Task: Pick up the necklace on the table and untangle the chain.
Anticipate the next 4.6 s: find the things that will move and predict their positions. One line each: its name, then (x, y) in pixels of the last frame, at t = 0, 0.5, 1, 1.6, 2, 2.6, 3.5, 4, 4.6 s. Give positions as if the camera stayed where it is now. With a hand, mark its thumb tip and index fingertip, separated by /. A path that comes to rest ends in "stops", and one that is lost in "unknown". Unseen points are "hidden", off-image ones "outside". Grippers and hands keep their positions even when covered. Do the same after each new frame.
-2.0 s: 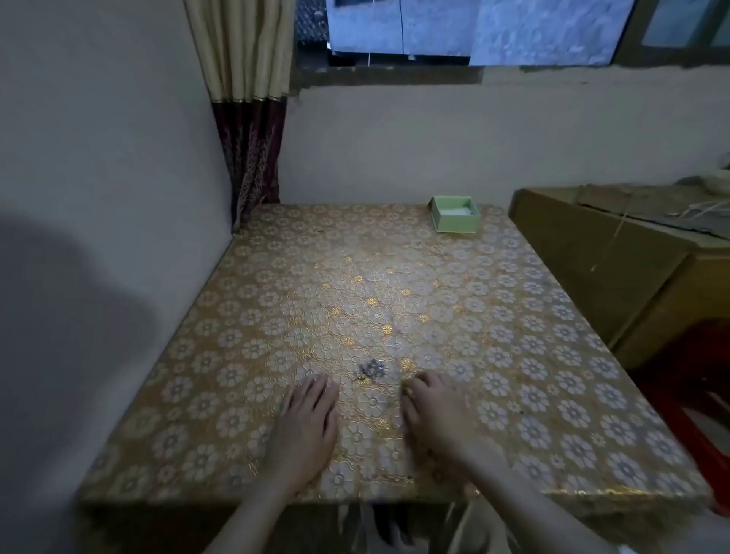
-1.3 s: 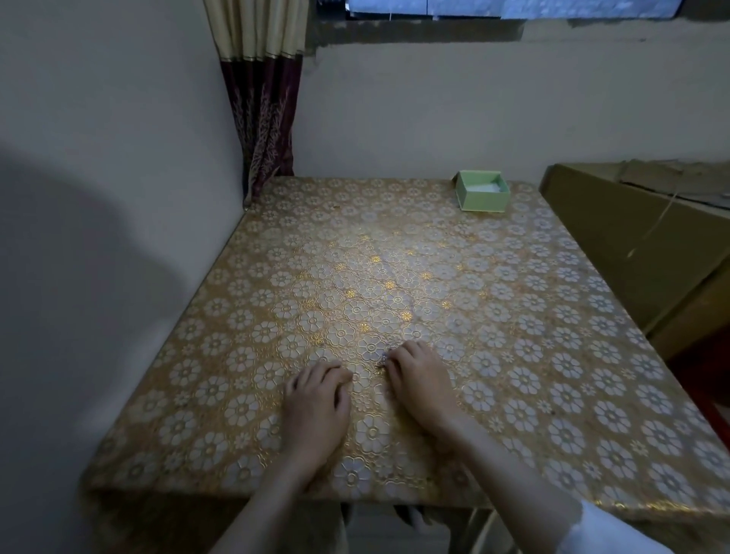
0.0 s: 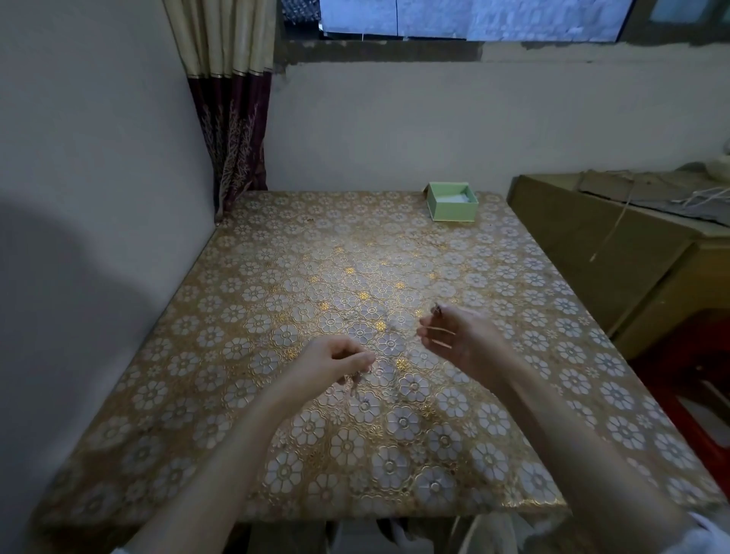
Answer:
silver chain necklace with pendant: (388, 351) (376, 351) (373, 341) (374, 331) (400, 334) (374, 289) (359, 264) (363, 262) (370, 262)
left hand: (373, 357)/(371, 366) (377, 316)/(375, 327) (357, 303)/(347, 322) (339, 312)/(345, 330) (383, 340)/(385, 322) (360, 295)/(366, 297) (360, 245)/(363, 246) (360, 259)/(363, 259) (364, 255)/(368, 256)
right hand: (436, 307)/(427, 315) (381, 325)/(364, 323) (378, 323)/(373, 336) (408, 313)/(402, 321) (398, 299)/(395, 308) (410, 276)/(405, 280) (365, 264)/(363, 268) (387, 241)/(383, 249) (401, 243)/(393, 253)

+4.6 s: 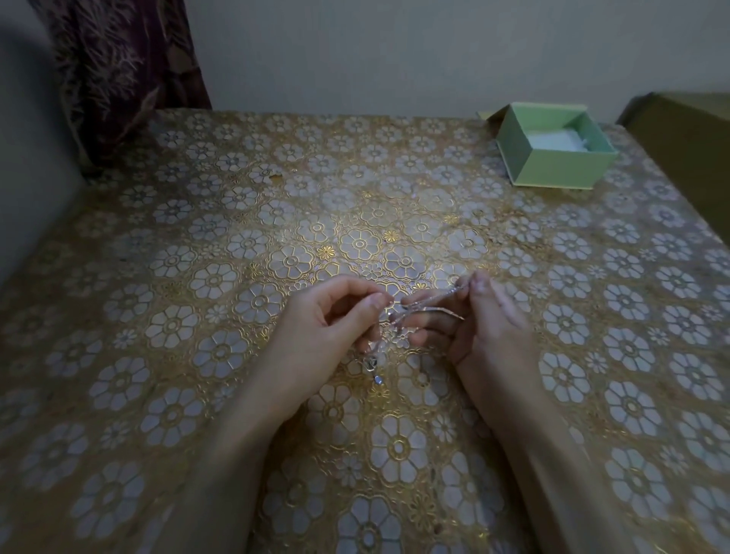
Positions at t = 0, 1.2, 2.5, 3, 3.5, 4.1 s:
silver chain necklace with pendant: (397, 320) (426, 324) (418, 331) (399, 328) (411, 314) (417, 304)
left hand: (384, 299)/(394, 302) (386, 308)/(393, 291) (411, 299)/(409, 299) (397, 298)/(394, 299) (398, 301)/(398, 310) (388, 292)/(387, 300)
right hand: (472, 267)/(456, 297) (505, 263)/(484, 263) (448, 280)/(443, 299) (412, 315)/(417, 325) (440, 287)/(437, 315) (499, 261)/(482, 287)

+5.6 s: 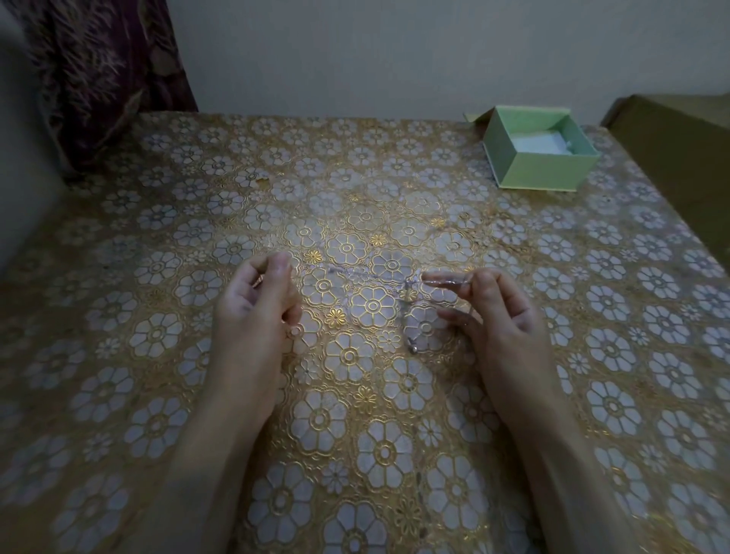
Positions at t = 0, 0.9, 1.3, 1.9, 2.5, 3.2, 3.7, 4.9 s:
silver chain necklace with pendant: (401, 297) (382, 308) (383, 320) (409, 312) (405, 310) (370, 322) (367, 332) (376, 339)
left hand: (284, 254)/(292, 266) (285, 248)/(287, 270) (346, 283)/(346, 283) (412, 333)/(409, 306) (399, 320)/(398, 314) (354, 303)/(357, 304) (363, 312)/(366, 321) (377, 331)/(372, 337)
right hand: (477, 270)/(454, 298) (423, 288)/(447, 305) (424, 283)/(433, 306) (456, 285)/(425, 301) (470, 272)/(429, 275) (482, 272)/(435, 307) (416, 296)/(403, 306) (383, 335)/(386, 344)

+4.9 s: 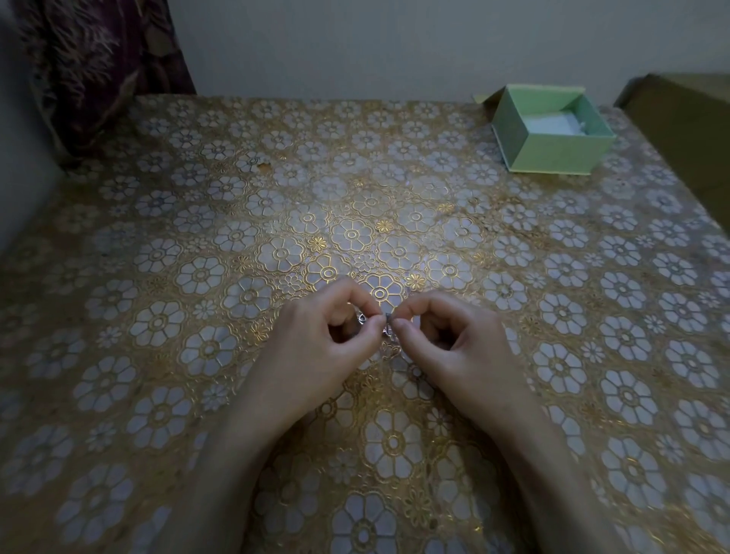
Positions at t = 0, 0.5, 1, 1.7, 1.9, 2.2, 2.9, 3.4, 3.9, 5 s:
silver chain necklace with pendant: (383, 327) (388, 331) (391, 329) (394, 330) (394, 331) (394, 327) (401, 326) (385, 321) (400, 327) (380, 331)
left hand: (385, 319)/(379, 325) (389, 328)/(381, 334) (387, 329)/(389, 335) (395, 325)/(383, 330) (393, 324)/(384, 327) (393, 322)/(386, 327) (401, 317)/(398, 319) (376, 300)/(374, 303) (390, 315)/(411, 312) (382, 306)/(388, 304)
right hand: (391, 323)/(394, 333) (394, 323)/(391, 329) (395, 326)/(398, 329) (401, 321)/(404, 328) (397, 324)/(403, 331) (406, 318)/(408, 328) (407, 314)/(412, 324) (408, 318)/(411, 326) (414, 315)/(416, 320) (387, 330)/(394, 339)

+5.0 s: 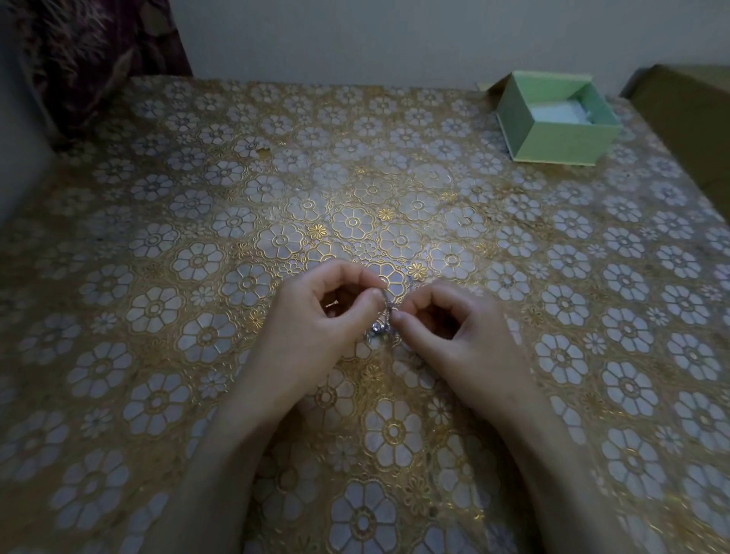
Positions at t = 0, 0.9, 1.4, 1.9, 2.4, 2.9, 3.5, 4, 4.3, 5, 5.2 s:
silver chain necklace with pendant: (382, 320) (387, 318) (376, 307) (402, 306) (414, 315) (418, 323) (374, 300) (377, 297) (383, 306) (411, 316) (409, 325)
left hand: (385, 294)/(390, 291) (380, 295)/(386, 294) (360, 280)/(358, 276) (373, 293)/(403, 291) (401, 299)/(428, 308) (424, 328)/(427, 318) (350, 266)/(358, 269) (328, 256)/(335, 260) (330, 255)/(333, 259) (413, 328)/(417, 326) (409, 336)/(419, 331)
right hand: (389, 318)/(396, 328) (393, 304)/(394, 311) (446, 286)/(441, 290) (497, 273)/(488, 272) (469, 293)/(460, 294) (474, 299)/(470, 305) (466, 274)/(482, 286) (511, 248)/(495, 236) (508, 253)/(479, 220) (544, 243)/(540, 226) (529, 243)/(523, 228)

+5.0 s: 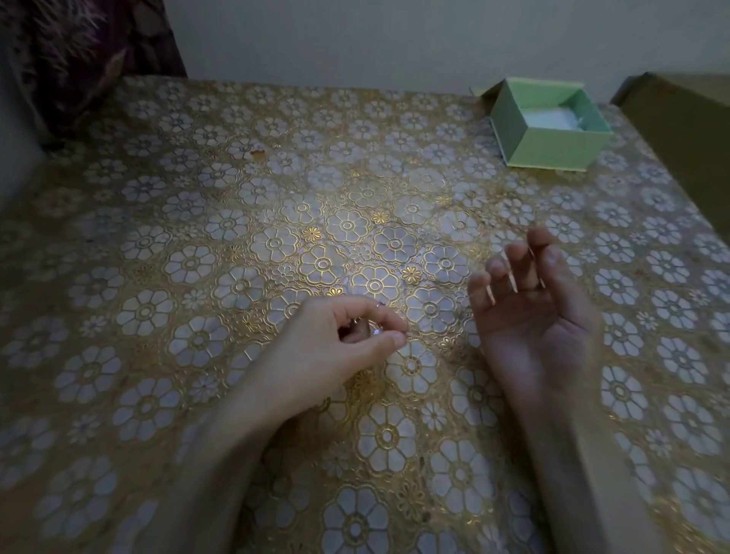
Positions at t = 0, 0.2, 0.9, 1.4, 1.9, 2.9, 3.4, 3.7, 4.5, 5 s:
silver chain necklace with pendant: (405, 320) (403, 329) (382, 320) (384, 318) (387, 319) (385, 322) (389, 319) (391, 326) (399, 332) (387, 331)
left hand: (406, 332)/(411, 331) (402, 340)/(412, 335) (383, 293)/(392, 287) (384, 293)/(395, 282) (377, 298)/(386, 299) (366, 279)/(370, 279) (383, 289)/(387, 289) (391, 294)/(399, 295) (406, 309)/(413, 301) (391, 295)/(400, 295)
right hand: (536, 248)/(533, 231) (521, 248)/(516, 233) (398, 290)/(396, 291) (385, 301)/(386, 310) (403, 297)/(408, 309) (410, 289)/(404, 288) (412, 279)/(410, 290) (417, 281)/(412, 288) (406, 286)/(403, 289) (406, 286)/(398, 287)

